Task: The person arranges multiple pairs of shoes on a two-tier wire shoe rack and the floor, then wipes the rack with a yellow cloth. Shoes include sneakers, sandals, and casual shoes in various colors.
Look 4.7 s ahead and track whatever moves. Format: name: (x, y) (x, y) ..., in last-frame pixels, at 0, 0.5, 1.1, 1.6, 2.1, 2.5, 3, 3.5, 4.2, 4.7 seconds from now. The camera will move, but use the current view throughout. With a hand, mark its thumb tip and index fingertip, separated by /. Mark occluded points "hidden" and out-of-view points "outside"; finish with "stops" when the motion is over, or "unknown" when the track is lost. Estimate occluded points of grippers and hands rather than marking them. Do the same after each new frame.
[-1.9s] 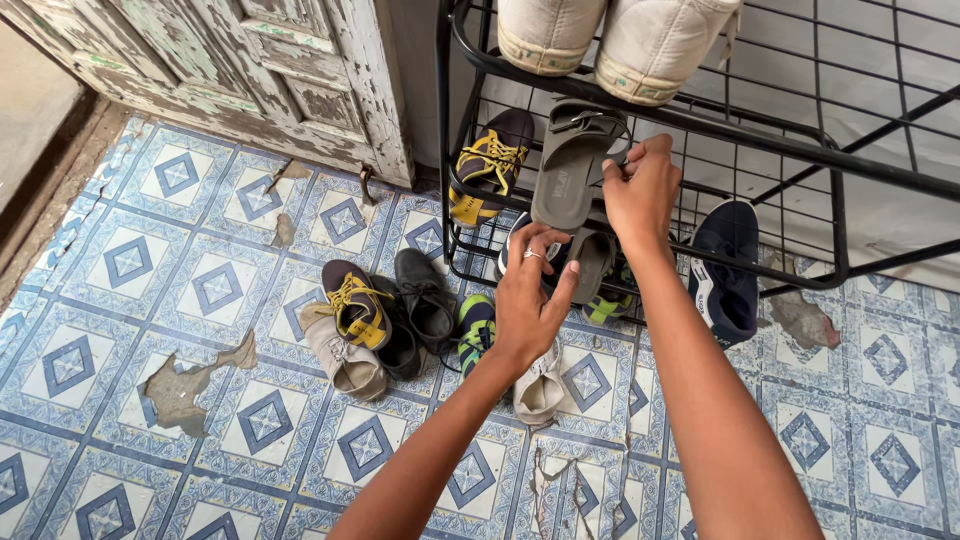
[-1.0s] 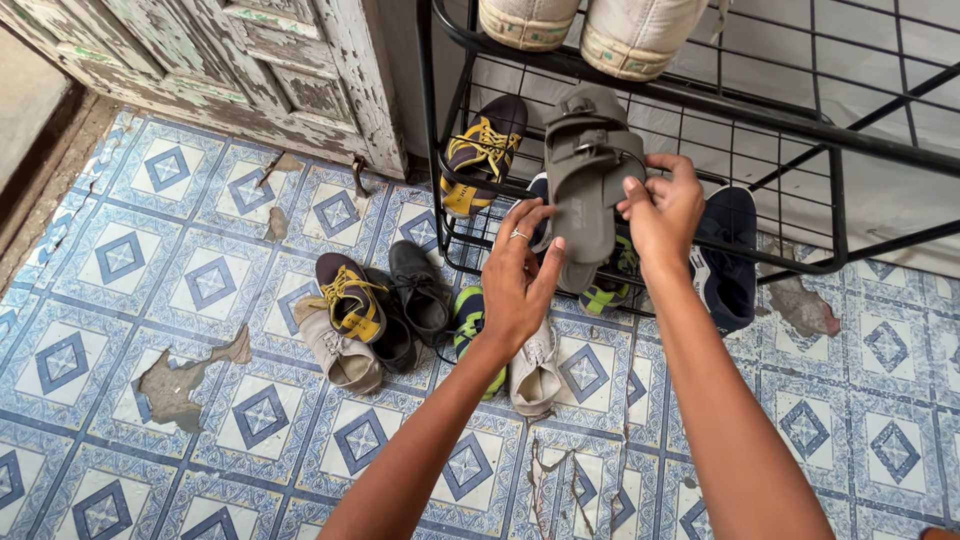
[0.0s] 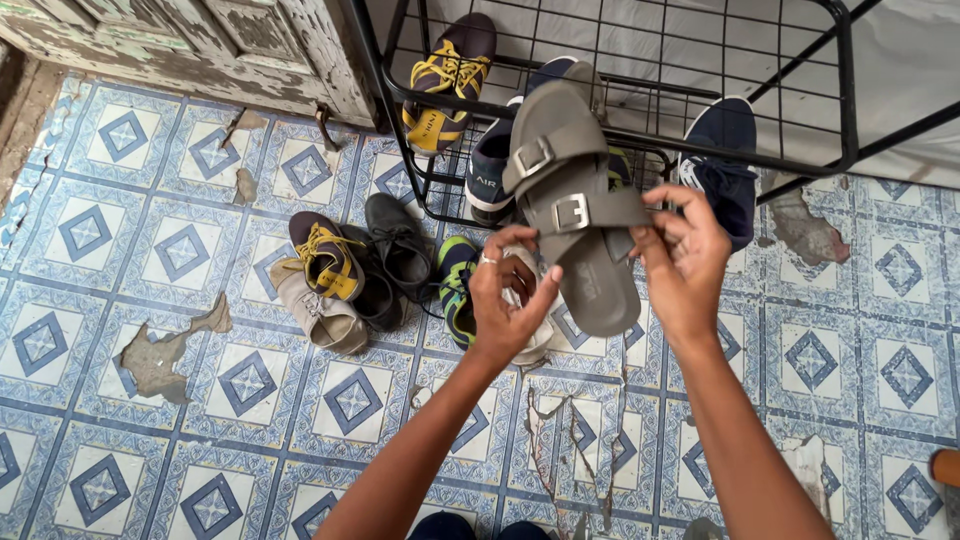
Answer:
grey two-strap buckle sandal: (573, 207) (579, 291) (580, 321) (591, 334) (591, 328) (590, 333) (573, 311) stops
second grey two-strap sandal: (588, 105) (588, 105) (588, 105) (588, 105) (588, 105) (588, 105) (588, 105) (588, 105) (533, 135) (526, 178)
left hand: (556, 269)/(530, 233) (571, 343)/(550, 314) (566, 370)/(560, 355) (593, 388)/(581, 343) (578, 379)/(560, 339) (568, 377)/(553, 338) (546, 342)/(542, 316) (531, 330)/(529, 306) (524, 332)/(525, 311) (523, 333)/(522, 311)
right hand: (632, 221)/(645, 198) (634, 303)/(634, 280) (631, 342)/(626, 322) (628, 353)/(622, 333) (624, 343)/(620, 328) (619, 370)/(620, 339) (581, 282)/(583, 260) (554, 206)/(560, 193) (577, 177)/(589, 186) (571, 211)/(585, 221)

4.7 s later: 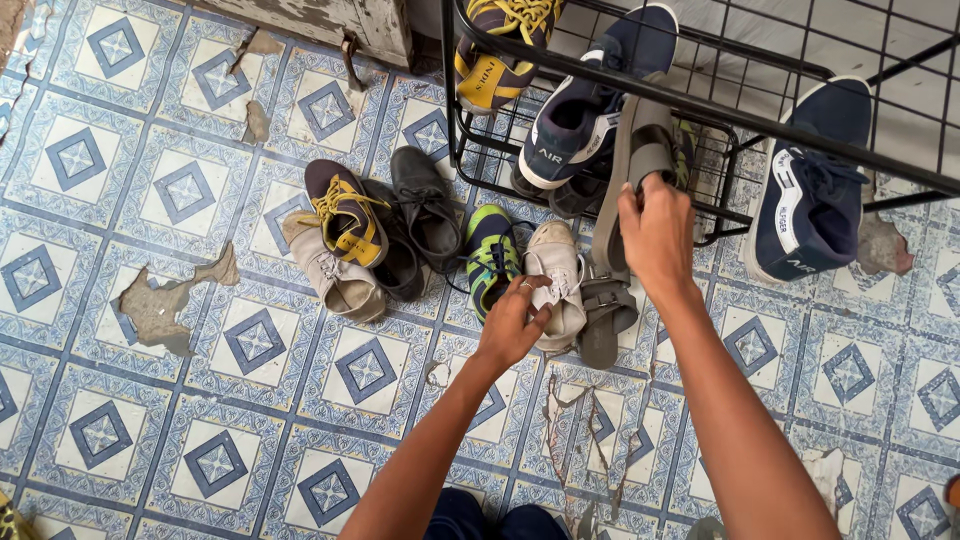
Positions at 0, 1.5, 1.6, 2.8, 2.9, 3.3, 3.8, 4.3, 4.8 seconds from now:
second grey two-strap sandal: (633, 177) (540, 236) (539, 239) (529, 259) stops
navy AIR sneaker with white trim: (594, 102) (594, 102) (594, 102) (627, 84) (624, 87) (600, 116) (567, 189) (484, 254) (438, 240)
left hand: (547, 310)/(548, 286) (537, 262)/(532, 240) (535, 266)/(532, 247) (543, 173)/(570, 133) (542, 181)/(570, 138) (541, 220)/(570, 179) (525, 285)/(542, 257) (472, 344)/(475, 335) (458, 323)/(454, 313)
right hand: (624, 184)/(638, 197) (542, 286)/(545, 278) (539, 287)/(542, 279) (573, 181)/(586, 125) (574, 188)/(586, 136) (584, 217)/(577, 171) (574, 287)/(550, 240) (514, 344)/(486, 312) (491, 319)/(460, 295)

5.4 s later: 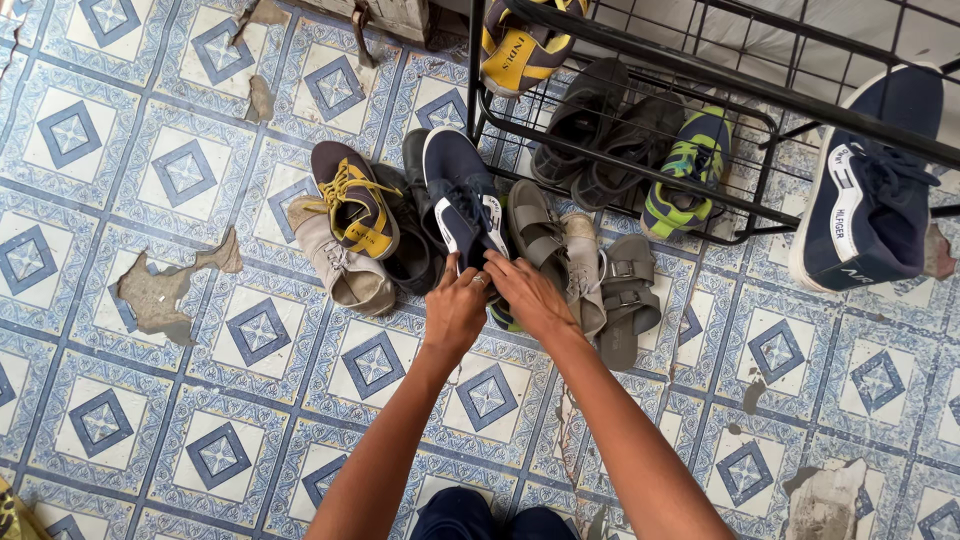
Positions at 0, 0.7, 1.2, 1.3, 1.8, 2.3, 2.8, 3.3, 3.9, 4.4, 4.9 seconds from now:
purple sneaker with yellow laces: (531, 29) (531, 29) (531, 29) (531, 29) outside outside outside (575, 65) (564, 136) (493, 174) (411, 202)
left hand: (482, 287)/(484, 278) (514, 206)/(511, 195) (521, 103)/(528, 67) (516, 96)/(529, 60) (526, 91)/(537, 40) (538, 100)/(543, 56) (532, 105)/(551, 47) (533, 169)/(553, 113) (516, 246)/(538, 170) (473, 294)/(477, 223) (427, 313)/(412, 252)
right hand: (518, 290)/(490, 267) (535, 226)/(519, 181) (556, 123)/(559, 83) (555, 115)/(560, 76) (558, 104)/(558, 35) (569, 108)/(559, 34) (577, 111)/(574, 39) (580, 168)/(571, 113) (560, 225)/(557, 183) (506, 263)/(499, 229) (455, 282)/(432, 251)

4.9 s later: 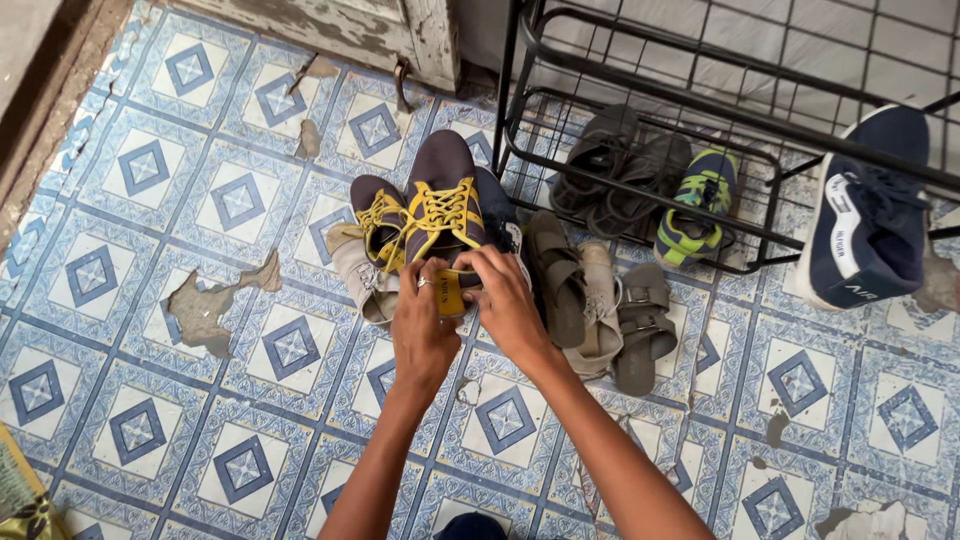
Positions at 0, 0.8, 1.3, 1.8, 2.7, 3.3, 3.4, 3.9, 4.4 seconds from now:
second navy AIR sneaker: (867, 207) (867, 207) (867, 207) (867, 207) (867, 207) (874, 194) (875, 193) (843, 202) (760, 209)
left hand: (452, 324)/(442, 266) (448, 307)/(443, 261) (448, 304)/(446, 262) (548, 275)/(554, 247) (768, 293)/(837, 240) (791, 313)/(842, 262) (787, 312)/(840, 263) (743, 300)/(803, 261) (693, 295)/(721, 273)
right hand: (480, 295)/(460, 265) (477, 312)/(461, 261) (473, 311)/(466, 271) (564, 291)/(559, 254) (819, 283)/(861, 243) (845, 285)/(864, 261) (844, 284)/(861, 264) (799, 286)/(823, 279) (729, 296)/(746, 287)

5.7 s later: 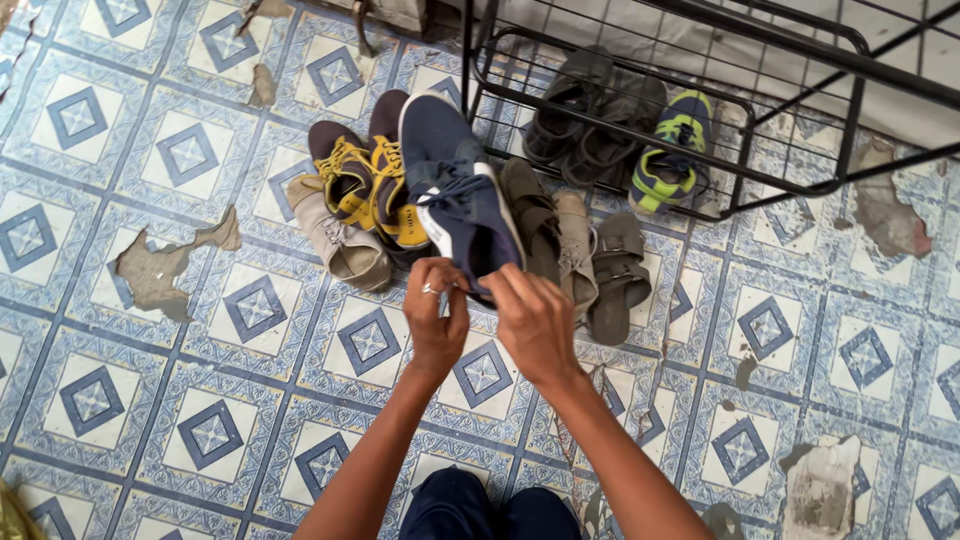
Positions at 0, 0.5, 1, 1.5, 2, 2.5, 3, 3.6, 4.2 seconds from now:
second navy AIR sneaker: (456, 192) (337, 238) (310, 265) (304, 263) (299, 261) (299, 255) (317, 250) stops
left hand: (453, 283)/(457, 283) (358, 310)/(362, 309) (345, 322)/(327, 303) (351, 304)/(330, 280) (349, 299)/(330, 283) (360, 292)/(345, 281) (379, 269)/(369, 262) (527, 195)/(528, 173) (542, 199)/(545, 148)
right hand: (506, 296)/(489, 282) (411, 318)/(390, 304) (365, 314)/(356, 308) (379, 298)/(357, 289) (368, 301)/(357, 284) (376, 299)/(352, 270) (398, 283)/(377, 256) (539, 218)/(529, 183) (559, 197)/(560, 142)

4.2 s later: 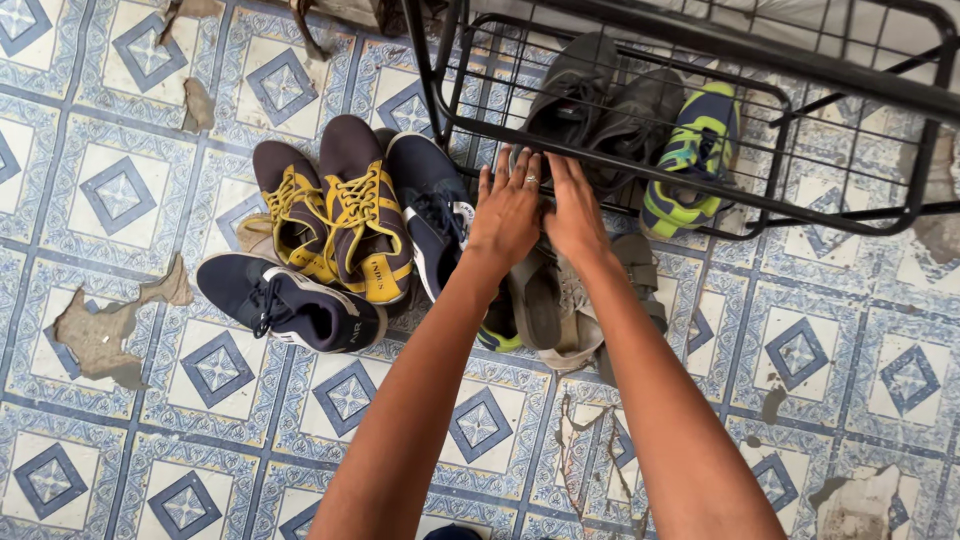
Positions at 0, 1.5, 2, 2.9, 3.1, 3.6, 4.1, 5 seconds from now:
black lace-up shoe: (569, 102) (562, 145) (576, 165) (671, 250) (697, 274) (712, 321) stops
left hand: (533, 211)/(533, 153) (560, 233)/(541, 175) (568, 251)/(558, 201) (649, 332)/(657, 277) (667, 353)/(679, 298) (677, 397)/(690, 337) (676, 432)/(686, 368) (657, 396)/(664, 345)
right hand: (553, 207)/(550, 146) (583, 211)/(570, 190) (613, 246)/(593, 228) (690, 339)/(685, 318) (709, 362)/(705, 340) (724, 402)/(718, 379) (718, 398)/(715, 379) (680, 376)/(704, 368)

